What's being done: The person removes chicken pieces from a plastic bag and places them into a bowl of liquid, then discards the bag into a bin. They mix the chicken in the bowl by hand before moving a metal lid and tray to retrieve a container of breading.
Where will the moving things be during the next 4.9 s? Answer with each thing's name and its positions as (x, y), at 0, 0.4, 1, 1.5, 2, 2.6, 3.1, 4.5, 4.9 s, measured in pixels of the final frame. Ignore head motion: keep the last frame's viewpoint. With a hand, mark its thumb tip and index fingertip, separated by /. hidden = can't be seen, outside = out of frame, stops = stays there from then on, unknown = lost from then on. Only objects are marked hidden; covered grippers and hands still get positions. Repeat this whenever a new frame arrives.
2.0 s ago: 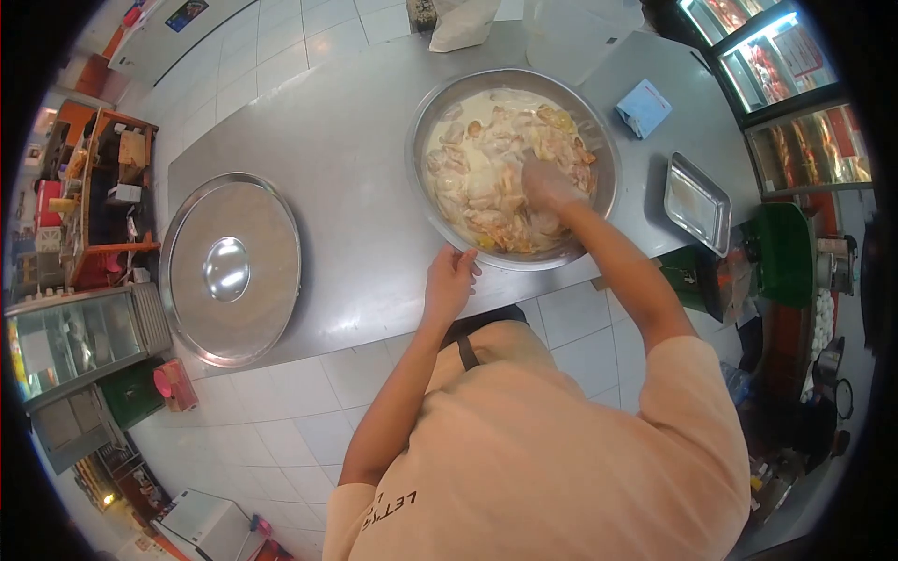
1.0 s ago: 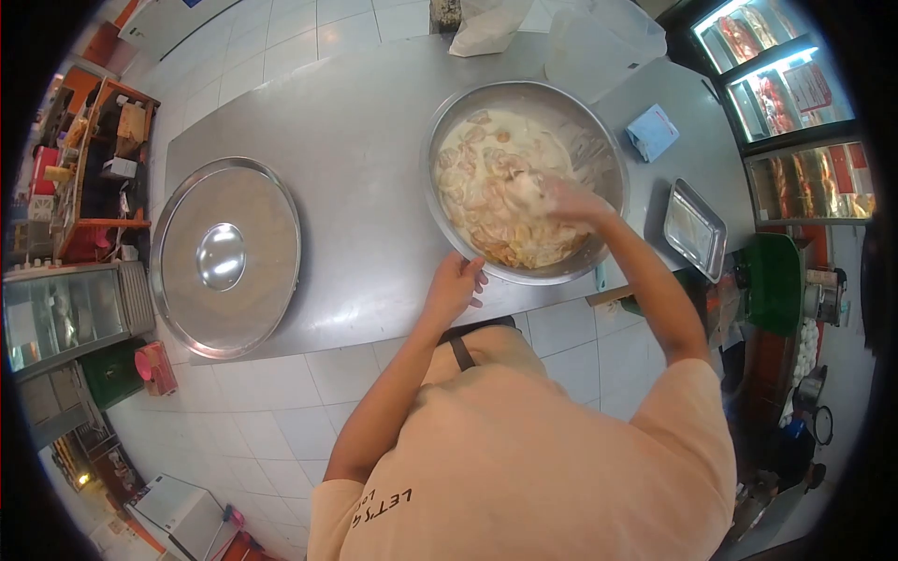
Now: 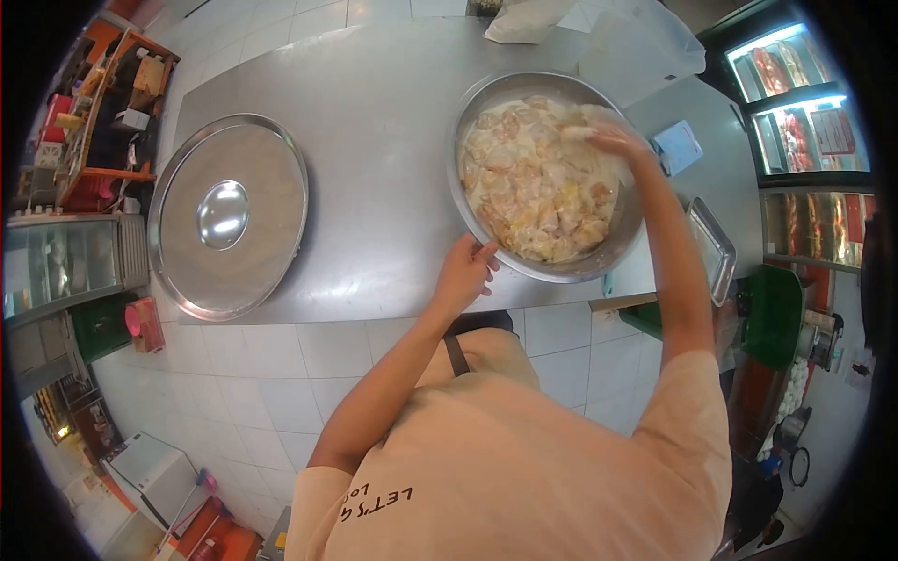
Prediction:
left hand: (494, 245)/(495, 248) (494, 243)/(495, 249) (461, 213)/(470, 233) (446, 201)/(456, 215) (472, 237)/(478, 255) (473, 236)/(477, 253) (472, 236)/(477, 253) (485, 247)/(493, 265) (502, 262)/(510, 271)
right hand: (578, 137)/(577, 130) (540, 186)/(539, 172) (503, 135)/(507, 122) (555, 214)/(526, 191) (484, 210)/(474, 183) (597, 208)/(580, 199) (537, 188)/(538, 176) (541, 194)/(534, 166) (564, 193)/(564, 171)

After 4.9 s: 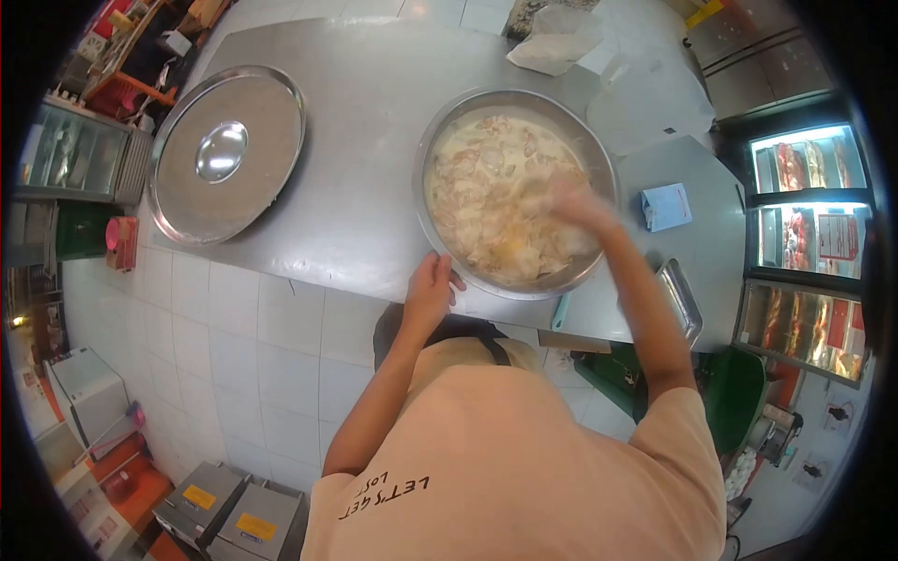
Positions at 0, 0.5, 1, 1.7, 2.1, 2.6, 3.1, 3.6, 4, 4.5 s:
right hand: (525, 208)/(534, 190) (530, 186)/(525, 198) (557, 164)/(540, 158) (514, 256)/(507, 216) (519, 201)/(522, 185) (522, 206)/(510, 194) (538, 190)/(534, 176) (523, 178)/(523, 166) (507, 216)/(500, 198) (480, 176)/(485, 164)

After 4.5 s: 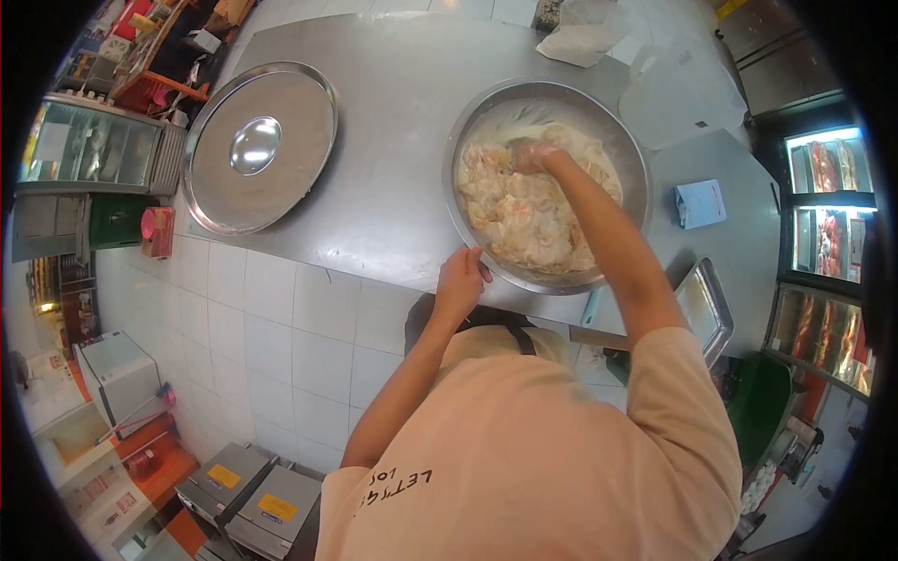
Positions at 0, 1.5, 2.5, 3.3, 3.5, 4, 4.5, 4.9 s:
raw chicken pieces: (532, 205) (533, 194) (538, 195) (535, 190) (535, 189) (538, 184) (539, 191) (534, 195)
right hand: (512, 169)/(518, 156) (567, 197)/(569, 190) (563, 167)/(559, 137) (553, 236)/(556, 234) (555, 182)/(542, 183) (520, 248)/(531, 224) (536, 244)/(527, 238) (560, 180)/(544, 172)

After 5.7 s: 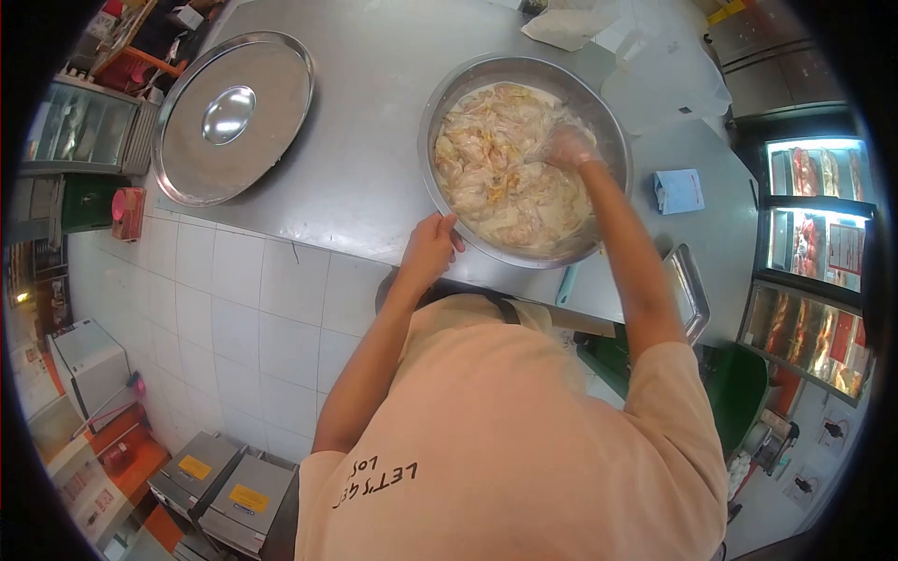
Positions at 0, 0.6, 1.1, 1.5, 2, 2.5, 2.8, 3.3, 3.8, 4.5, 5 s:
right hand: (540, 148)/(543, 131) (552, 147)/(540, 129) (523, 129)/(515, 107) (517, 126)/(511, 96) (551, 203)/(564, 189) (551, 145)/(543, 149) (545, 146)/(534, 126) (530, 139)/(531, 135) (548, 166)/(531, 141) (557, 155)/(561, 121) (488, 129)/(487, 129)

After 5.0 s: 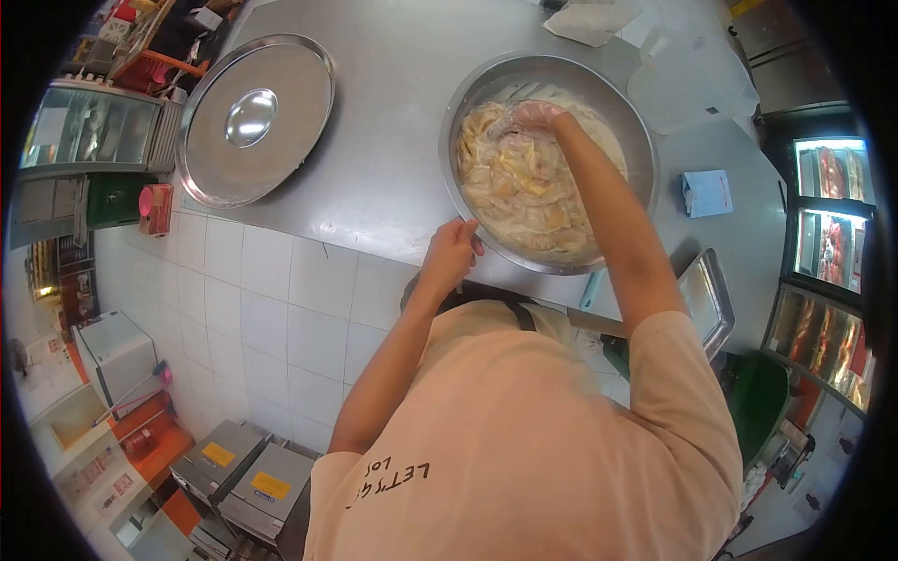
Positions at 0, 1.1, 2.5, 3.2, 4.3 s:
raw chicken pieces: (529, 178) (554, 175) (535, 168) (531, 171) (542, 169)
right hand: (512, 129)/(511, 129) (579, 212)/(556, 189) (551, 155)/(543, 147) (521, 124)/(525, 126) (577, 181)/(576, 158)

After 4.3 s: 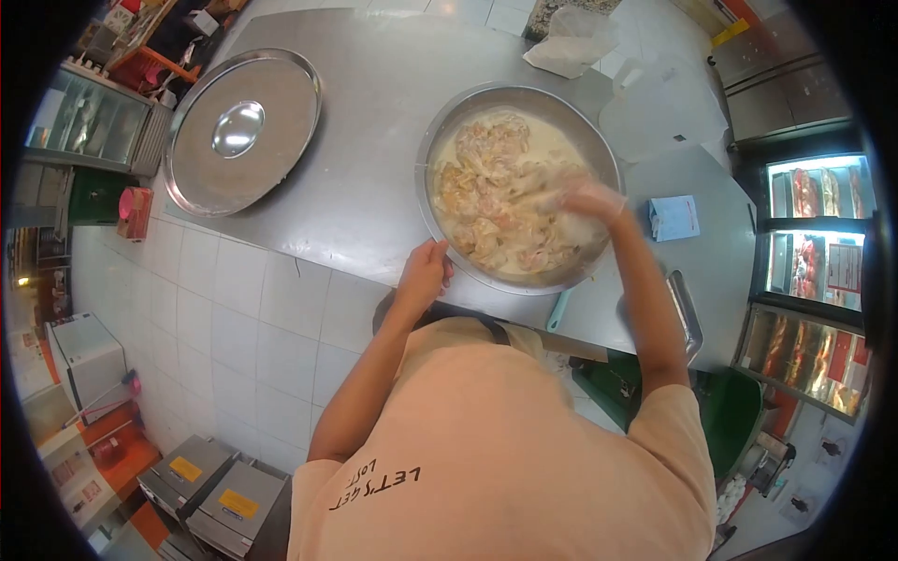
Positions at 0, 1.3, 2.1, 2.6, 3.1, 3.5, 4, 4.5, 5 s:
right hand: (545, 206)/(545, 185) (502, 192)/(491, 179) (534, 223)/(534, 208) (478, 199)/(479, 186) (526, 204)/(528, 160) (539, 168)/(537, 154) (530, 178)/(525, 152) (517, 158)/(508, 157) (535, 141)/(538, 132)

